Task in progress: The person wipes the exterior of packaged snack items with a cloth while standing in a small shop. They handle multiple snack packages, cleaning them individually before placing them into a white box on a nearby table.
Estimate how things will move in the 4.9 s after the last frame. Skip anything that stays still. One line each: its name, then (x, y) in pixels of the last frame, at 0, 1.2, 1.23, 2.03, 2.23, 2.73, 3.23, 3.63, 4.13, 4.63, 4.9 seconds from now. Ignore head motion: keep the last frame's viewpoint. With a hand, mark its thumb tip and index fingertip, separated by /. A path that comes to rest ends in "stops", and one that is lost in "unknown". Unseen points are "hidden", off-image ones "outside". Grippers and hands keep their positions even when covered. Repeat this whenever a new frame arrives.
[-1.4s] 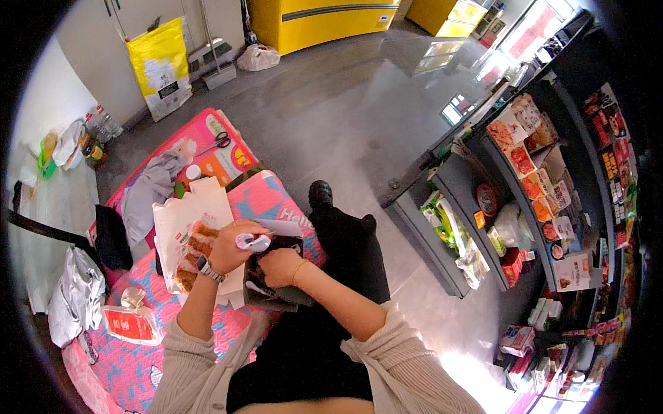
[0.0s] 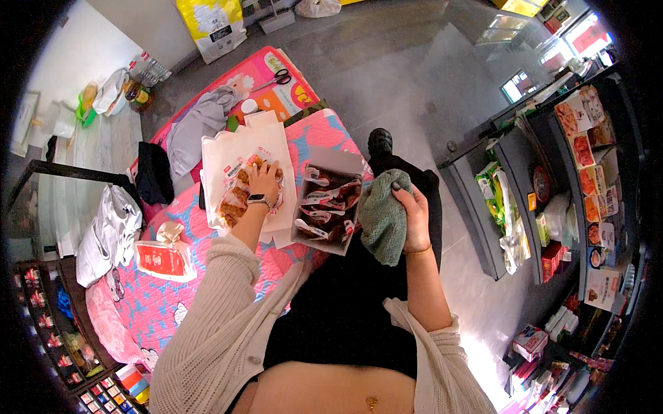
green cleaning cloth: (383, 217) (364, 183) (363, 187) (374, 227) (364, 232) (363, 247) (362, 249) (369, 254) (366, 243) (371, 231) (372, 210)
meatball snack packet: (263, 171) (316, 197) (313, 197) (287, 173) (295, 171) (316, 179) (338, 192) (347, 201) hidden hidden hidden
meatball snack packet: (254, 180) (254, 180) (254, 180) (254, 180) (254, 180) (254, 180) (254, 180) (254, 180) (254, 180) (247, 182) (235, 161)
left hand: (272, 179)/(273, 160) (314, 189)/(316, 165) (314, 189)/(319, 167) (255, 164)/(265, 149) (266, 162)/(276, 146) (305, 178)/(321, 158) (324, 190)/(344, 178) (354, 208)/(355, 189) (321, 178)/(321, 169) (262, 195)/(257, 173) (230, 175)/(222, 159)
right hand: (395, 188)/(387, 178) (363, 207)/(364, 174) (358, 210)/(357, 177) (370, 214)/(366, 182) (349, 217)/(345, 182) (346, 228)/(341, 215) (346, 227)/(343, 214) (349, 228)/(350, 218) (358, 230)/(349, 205) (374, 218)/(367, 196) (377, 199)/(375, 176)

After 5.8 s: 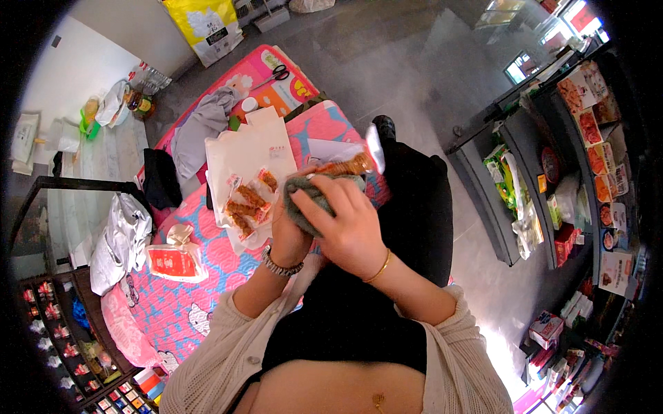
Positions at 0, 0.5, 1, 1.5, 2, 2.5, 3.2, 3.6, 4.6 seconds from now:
green cleaning cloth: (311, 203) (385, 196) (397, 231) (356, 230) (379, 233) (369, 228) (374, 234) (376, 242) (497, 180)
meatball snack packet: (340, 167) (324, 179) (355, 226) (338, 234) (331, 226) (330, 231) stops
meatball snack packet: (252, 197) (252, 197) (252, 197) (252, 197) (252, 197) (249, 194) (306, 186) (314, 190) (488, 211)
left hand: (297, 191)/(309, 172) (292, 188)/(304, 172) (320, 233)/(319, 197) (336, 211)/(337, 185) (326, 202)/(326, 183) (279, 201)/(270, 193) (257, 165)/(291, 156) (290, 152)/(303, 145) (464, 179)/(477, 177)
right hand: (327, 212)/(310, 187) (389, 167)/(384, 152) (379, 222)/(377, 207) (356, 239)/(351, 224) (337, 231)/(340, 229) (355, 227)/(359, 209) (363, 216)/(355, 199) (366, 225)/(361, 216) (481, 210)/(501, 183)

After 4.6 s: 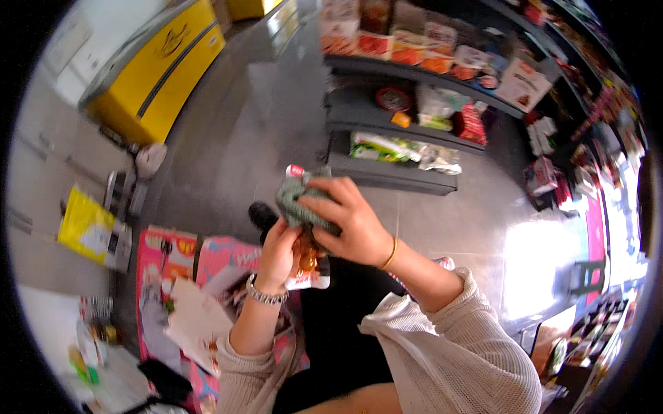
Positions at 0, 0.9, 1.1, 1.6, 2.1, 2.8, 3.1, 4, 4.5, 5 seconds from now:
green cleaning cloth: (305, 202) (526, 219) (520, 232) (521, 264) (529, 290) (418, 326) (374, 312) (382, 284) (372, 279) (365, 269)
meatball snack packet: (308, 236) (536, 230) (537, 237) (549, 272) (538, 311) (461, 302) (345, 324) (223, 297) (225, 288) (239, 287)
left hand: (296, 221)/(307, 206) (479, 197)/(497, 176) (487, 197)/(501, 177) (498, 236)/(510, 211) (494, 273)/(508, 248) (429, 265)/(437, 229) (344, 305)/(345, 273) (224, 298)/(215, 289) (234, 289)/(226, 279) (245, 286)/(240, 276)
right hand: (320, 231)/(306, 202) (515, 252)/(529, 238) (503, 266)/(513, 252) (501, 295)/(515, 285) (508, 316)/(523, 308) (433, 338)/(423, 336) (389, 319)/(375, 315) (393, 283)/(379, 268) (384, 278)/(368, 263) (375, 268)/(359, 252)

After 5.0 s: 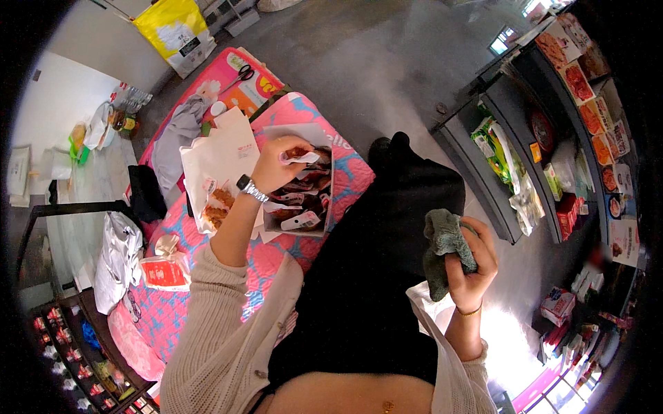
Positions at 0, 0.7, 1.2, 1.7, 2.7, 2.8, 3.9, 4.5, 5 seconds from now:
green cleaning cloth: (444, 249) (422, 243) (435, 246) (444, 247) outside outside (498, 332) (503, 330) (513, 341)
meatball snack packet: (301, 158) (326, 163) hidden hidden hidden hidden hidden hidden hidden
meatball snack packet: (224, 198) (224, 198) (222, 192) (220, 188) (544, 353) (547, 349) (548, 345) (556, 341) (562, 349)
left hand: (304, 161)/(309, 148) (318, 162)/(325, 156) (246, 154)/(240, 148) (216, 192)/(212, 189) (508, 345)/(539, 322) (507, 338)/(539, 314) (490, 325)/(519, 294) (493, 333)/(523, 299) (495, 346)/(529, 312)
right hand: (451, 256)/(456, 231) (429, 250)/(430, 224) (442, 249)/(445, 225) (450, 251)/(455, 226) unknown

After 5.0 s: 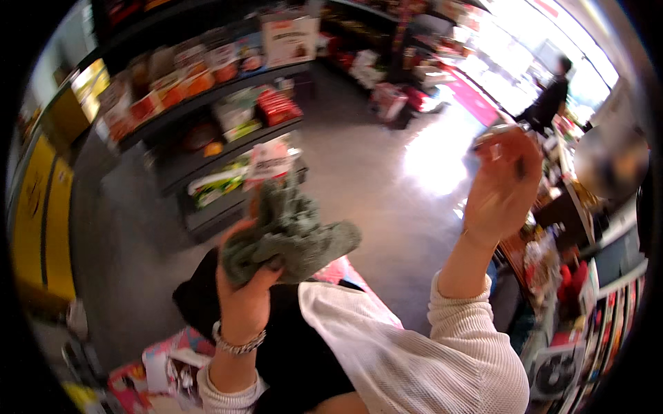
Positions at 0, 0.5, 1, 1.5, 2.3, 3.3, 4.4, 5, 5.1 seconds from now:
green cleaning cloth: (285, 238) (192, 309) (232, 344) (200, 393) (202, 389) (228, 310) (208, 253) (205, 77) (235, 28)
meatball snack packet: (267, 181) (164, 328) (193, 344) (175, 406) (186, 389) (193, 384) hidden hidden hidden
meatball snack packet: outside outside outside outside outside outside (110, 357) (201, 38) outside
left hand: (277, 268)/(253, 224) (197, 347)/(169, 311) (214, 357)/(208, 336) (191, 404)/(176, 402) (206, 383)/(192, 381) outside (130, 337)/(132, 324) (181, 85)/(203, 88) (204, 43)/(229, 50)
right hand: (519, 189)/(516, 147) (212, 305)/(179, 303) (248, 340)/(226, 347) (219, 397)/(203, 409) (221, 402)/(199, 396) (241, 308)/(200, 288) (222, 260)/(196, 234) (202, 92)/(200, 70) (228, 39)/(233, 20)

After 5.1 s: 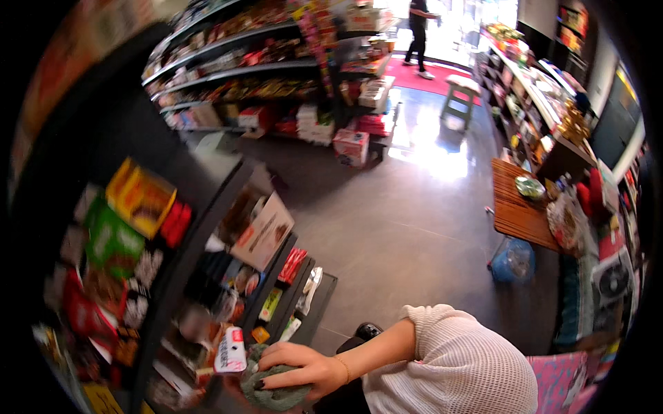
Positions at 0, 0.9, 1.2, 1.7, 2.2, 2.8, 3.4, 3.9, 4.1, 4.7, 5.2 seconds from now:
green cleaning cloth: (271, 381) (472, 93) (451, 59) (454, 44) (439, 23) (461, 29) (434, 13) (442, 9) (445, 8) (441, 12) (455, 12)
meatball snack packet: (232, 360) (471, 58) (457, 39) (455, 31) (439, 16) (431, 14) (423, 10) (435, 6) (436, 2) outside outside
mesh door curtain panel: hidden (424, 12) (424, 12) (424, 12) (424, 12) (424, 12) (424, 12) (424, 12) (420, 1) outside outside
mesh door curtain panel: hidden (460, 28) (460, 28) (460, 28) (460, 28) (460, 28) (460, 28) (460, 28) (460, 28) (473, 20) (484, 22)
left hand: (231, 371)/(248, 345) (464, 82)/(469, 86) (455, 58)/(461, 62) (449, 41)/(458, 48) (433, 24)/(440, 27) (427, 20)/(431, 22) (418, 17)/(421, 19) (436, 11)/(438, 12) (435, 5)/(437, 6) (428, 1)/(429, 2) outside
right hand: (285, 397)/(265, 383) (474, 106)/(473, 87) (453, 65)/(453, 54) (454, 47)/(455, 42) (441, 26)/(441, 21) (460, 29)/(462, 29) (433, 14)/(434, 12) (441, 10)/(442, 8) (445, 9)/(445, 7) (442, 12)/(443, 12) (456, 11)/(458, 12)

